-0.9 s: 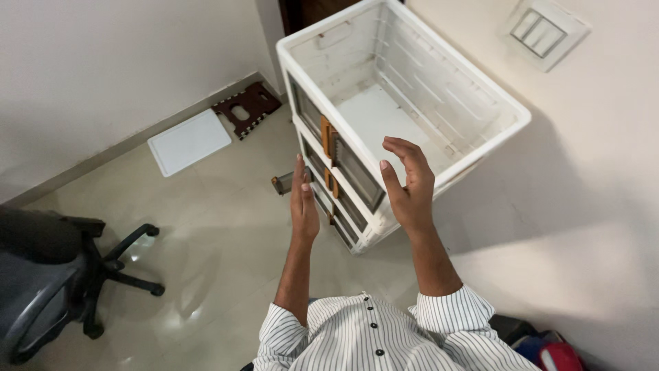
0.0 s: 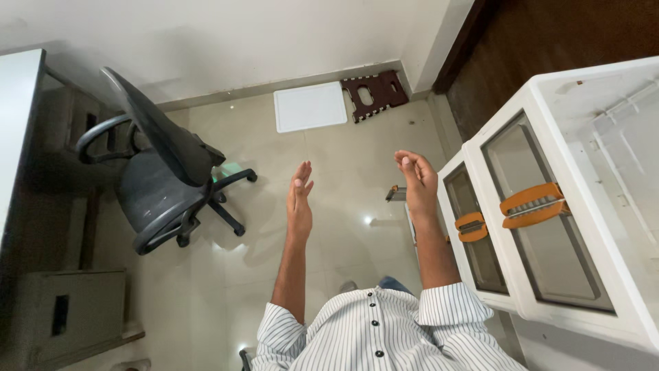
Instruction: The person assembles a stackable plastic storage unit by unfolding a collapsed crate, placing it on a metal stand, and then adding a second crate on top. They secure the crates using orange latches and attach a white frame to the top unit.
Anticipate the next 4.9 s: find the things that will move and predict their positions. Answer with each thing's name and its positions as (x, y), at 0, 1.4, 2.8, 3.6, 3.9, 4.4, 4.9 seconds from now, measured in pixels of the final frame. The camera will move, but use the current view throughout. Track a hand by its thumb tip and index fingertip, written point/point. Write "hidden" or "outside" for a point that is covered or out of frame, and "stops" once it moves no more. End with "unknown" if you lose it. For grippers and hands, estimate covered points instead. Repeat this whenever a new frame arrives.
left hand: (296, 180)/(302, 162) (277, 77)/(286, 71) (272, 70)/(282, 66) (265, 68)/(277, 65) (264, 69)/(276, 65) (255, 73)/(268, 70) (246, 73)/(260, 70)
right hand: (405, 157)/(398, 152) (382, 72)/(375, 74) (381, 62)/(371, 65) (376, 59)/(365, 63) (375, 61)/(364, 66) (370, 69)/(360, 73) (361, 68)/(353, 72)

